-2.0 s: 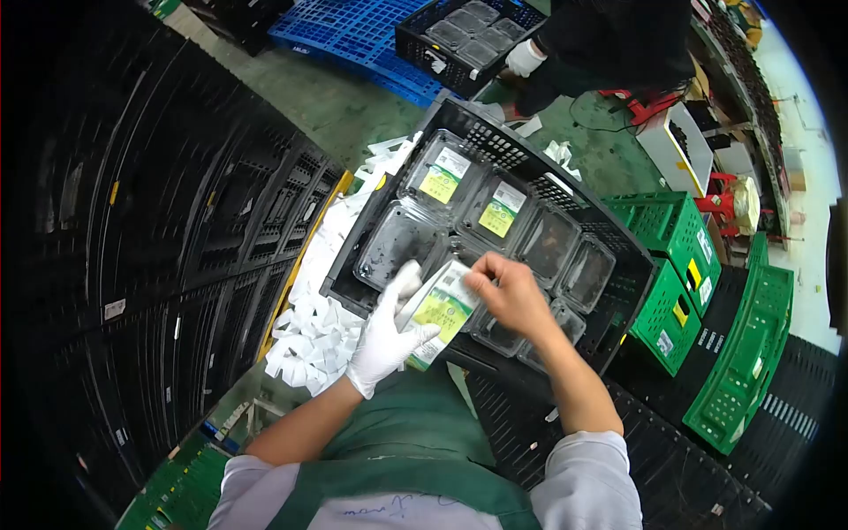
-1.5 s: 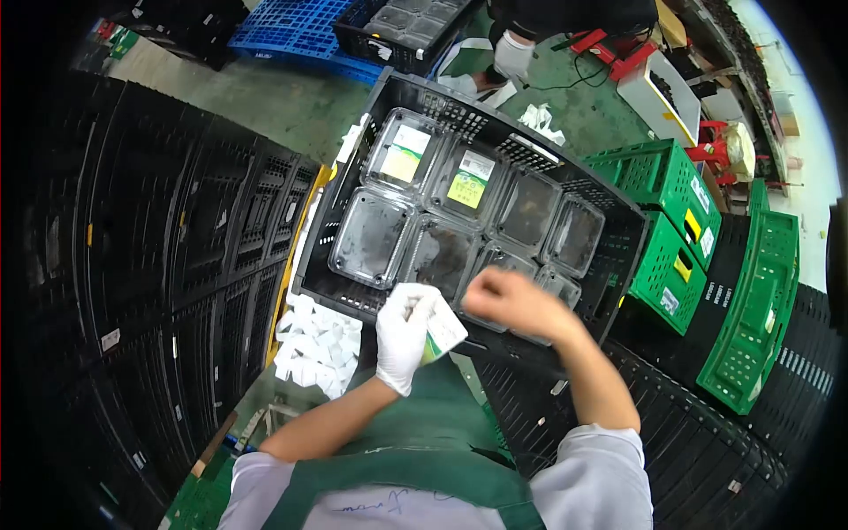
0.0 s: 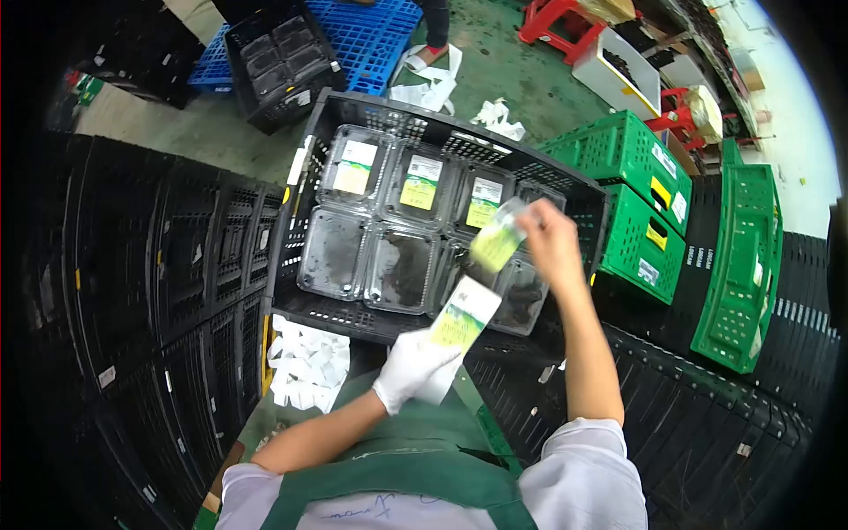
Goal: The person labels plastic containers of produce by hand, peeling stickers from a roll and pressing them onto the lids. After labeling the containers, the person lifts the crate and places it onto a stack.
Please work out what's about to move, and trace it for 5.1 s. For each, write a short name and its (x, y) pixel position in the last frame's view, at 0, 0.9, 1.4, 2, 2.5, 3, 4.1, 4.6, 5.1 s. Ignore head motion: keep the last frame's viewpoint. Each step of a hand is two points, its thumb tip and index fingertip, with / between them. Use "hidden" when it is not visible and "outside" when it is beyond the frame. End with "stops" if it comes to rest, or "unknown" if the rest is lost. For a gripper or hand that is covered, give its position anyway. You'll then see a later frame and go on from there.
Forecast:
strip of labels on white backing: (457, 331) (340, 359) (276, 363) (267, 400) (337, 395) (344, 354) (378, 373) (424, 417) (325, 447)
green and white sticker: (500, 236) (542, 223) stops
green and white sticker: hidden (347, 356) (321, 252) stops
green and white sticker: hidden hidden hidden (275, 395) (345, 353) (395, 270) stops
green and white sticker: hidden hidden hidden hidden hidden (367, 330) (467, 288) stops
green and white sticker: hidden hidden hidden hidden hidden hidden (388, 373) (525, 306) (519, 310)
left hand: (453, 344)/(452, 333) (343, 349)/(344, 337) (278, 374)/(284, 365) (246, 381)/(231, 357) (335, 397)/(339, 385) (346, 371)/(351, 358) (378, 371)/(371, 351) (414, 407)/(420, 399) (340, 457)/(343, 444)
right hand: (517, 223)/(525, 223) (353, 331)/(365, 326) (322, 253)/(321, 219) (286, 387)/(294, 383) (360, 329)/(367, 328) (366, 313)/(373, 297) (407, 362)/(415, 360) (523, 300)/(540, 288) (397, 419)/(381, 369)

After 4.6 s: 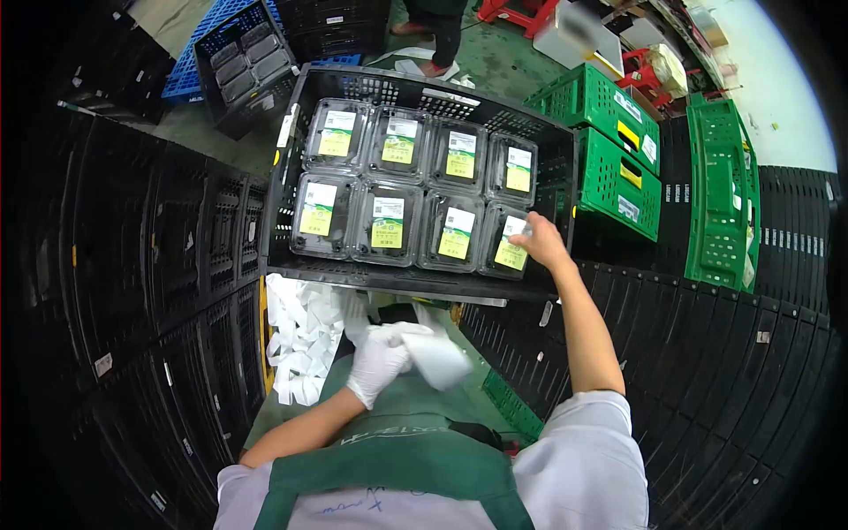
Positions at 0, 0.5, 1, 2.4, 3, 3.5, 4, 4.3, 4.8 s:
strip of labels on white backing: (431, 355) (329, 367) (246, 414) (228, 403) (290, 426) (339, 375) (323, 341) (298, 285) (361, 260)
green and white sticker: hidden hidden hidden hidden (293, 416) (355, 320) (345, 125) stops
green and white sticker: hidden hidden hidden hidden hidden hidden hidden (300, 283) (413, 141)
left hand: (418, 344)/(424, 336) (346, 375)/(349, 361) (186, 428)/(152, 349) (188, 384)/(178, 356) (287, 408)/(280, 401) (351, 394)/(341, 330) (322, 333)/(330, 317) (292, 276)/(294, 280) (362, 282)/(364, 270)
right hand: (510, 239)/(525, 226) (403, 340)/(381, 291) (249, 381)/(256, 379) unknown

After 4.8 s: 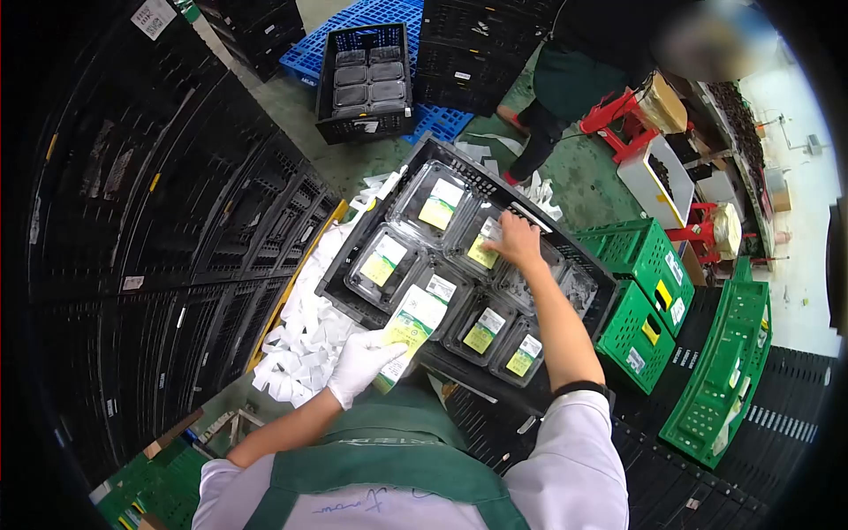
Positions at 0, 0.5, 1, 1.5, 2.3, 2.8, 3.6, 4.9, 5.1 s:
strip of labels on white backing: (409, 331) (420, 339) (445, 345) (414, 381) (415, 375) (408, 381) (355, 372) (361, 366) (363, 371)
green and white sticker: (416, 319) (422, 337) (529, 274) stops
green and white sticker: hidden hidden (447, 331) (413, 369) (552, 310) (570, 295) stops
green and white sticker: hidden hidden hidden hidden (408, 371) (412, 373) (392, 310) (387, 267) (387, 267)
left hand: (403, 349)/(407, 339) (423, 325)/(419, 312) (428, 366)/(431, 362) (414, 358)/(413, 357) (412, 388)/(419, 374) (409, 368)/(422, 359) (350, 378)/(355, 367) (351, 381)/(357, 373) (357, 377)/(359, 359)
right hand: (485, 244)/(504, 222) (443, 317)/(449, 314) (514, 285)/(532, 266) (423, 370)/(432, 369) (560, 309)/(579, 300) (527, 296)/(538, 280) (390, 294)/(403, 292) (433, 302)/(453, 280) (390, 347)/(396, 346)

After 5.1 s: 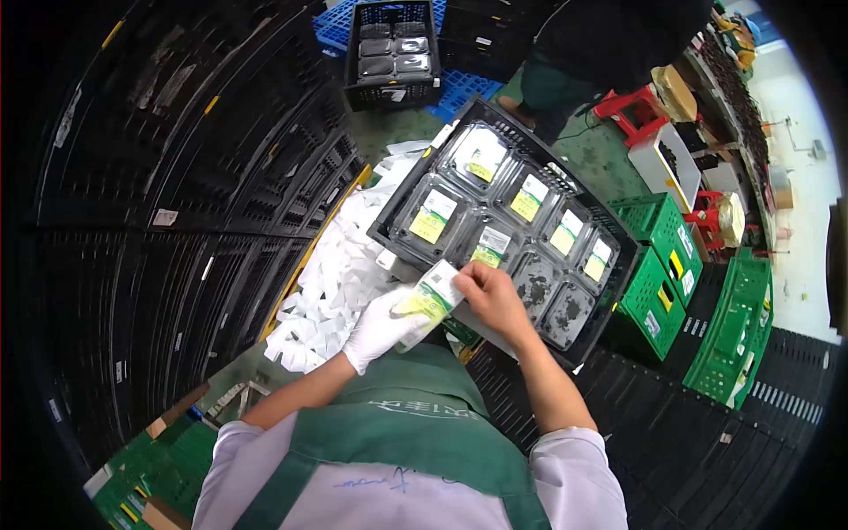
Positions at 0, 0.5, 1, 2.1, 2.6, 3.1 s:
strip of labels on white backing: (427, 305) (471, 332) (467, 330) (469, 311) (474, 335) (509, 328)
green and white sticker: (433, 294) (516, 288) (501, 304) (529, 288) (538, 290) (538, 290)
green and white sticker: hidden (476, 324) (467, 330) (475, 304) (475, 335) (582, 316)
left hand: (423, 309)/(423, 292) (465, 345)/(467, 340) (451, 343)/(455, 337) (456, 322)/(459, 320) (475, 314)/(481, 304) (478, 349)/(473, 347)
right hand: (456, 279)/(458, 280) (543, 272)/(544, 274) (524, 280)/(505, 289) (526, 288)/(549, 273) (499, 322)/(501, 321) (582, 309)/(597, 303)

